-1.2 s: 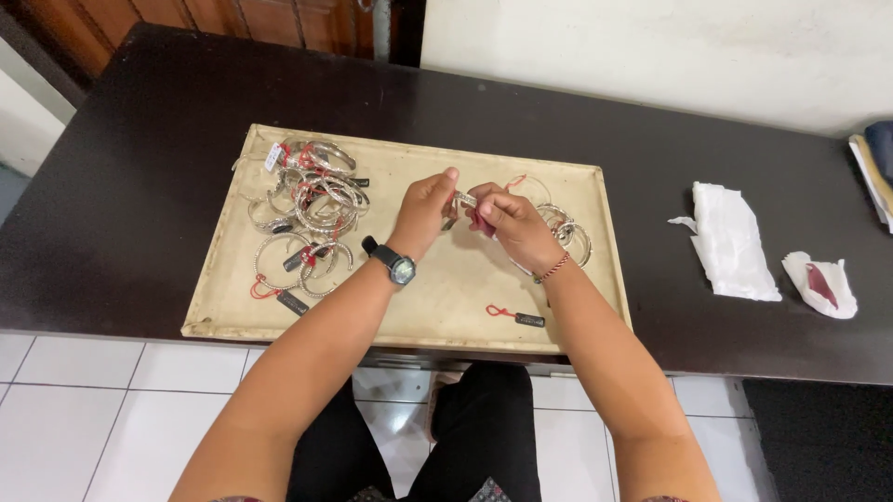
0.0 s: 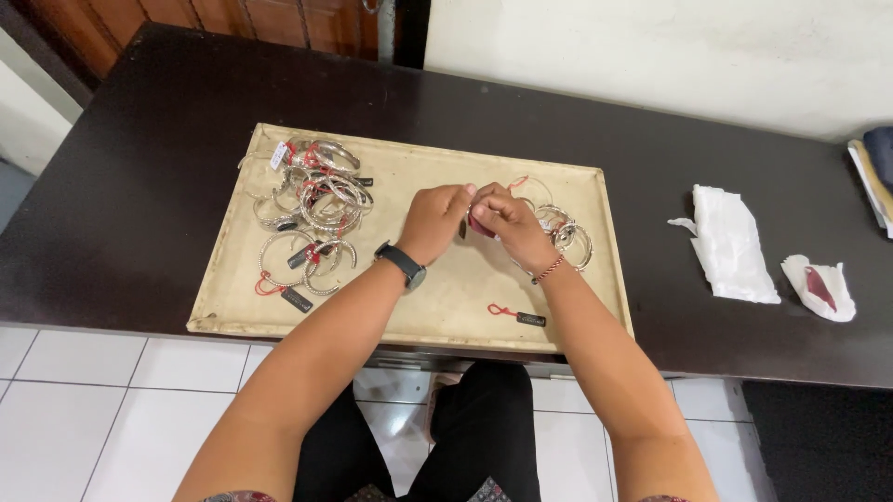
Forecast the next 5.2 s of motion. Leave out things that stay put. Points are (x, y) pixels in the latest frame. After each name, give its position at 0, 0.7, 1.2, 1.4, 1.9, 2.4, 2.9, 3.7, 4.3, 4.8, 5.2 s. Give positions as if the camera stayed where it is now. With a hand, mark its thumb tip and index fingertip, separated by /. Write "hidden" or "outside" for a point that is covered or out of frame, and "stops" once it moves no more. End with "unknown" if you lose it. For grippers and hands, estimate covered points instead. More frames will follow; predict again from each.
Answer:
silver bangle with tag: (467, 213) (461, 213) (467, 202) (474, 204) (474, 208) (494, 207) (493, 211) (492, 209) (483, 208) (480, 212) (473, 212)
dark red polishing cloth: (479, 223) (479, 215) (484, 218) (484, 224) (488, 207) (508, 194) (508, 195) (505, 194) (501, 201) (503, 202) (495, 206)
left hand: (470, 181)/(463, 215) (455, 173)/(453, 209) (451, 162)/(455, 200) (474, 192)/(467, 218) (467, 181)/(472, 202) (488, 203)/(491, 217) (493, 209)/(492, 221) (489, 200)/(486, 219) (475, 190)/(477, 212) (475, 187)/(475, 207) (474, 185)/(469, 207)
right hand: (474, 209)/(481, 228) (475, 207)/(480, 222) (480, 204)/(484, 222) (475, 209)/(480, 228) (479, 202)/(481, 201) (502, 186)/(501, 181) (499, 194)/(497, 189) (499, 189)/(497, 196) (493, 198)/(490, 199) (489, 192)/(496, 201) (485, 205)/(489, 210)

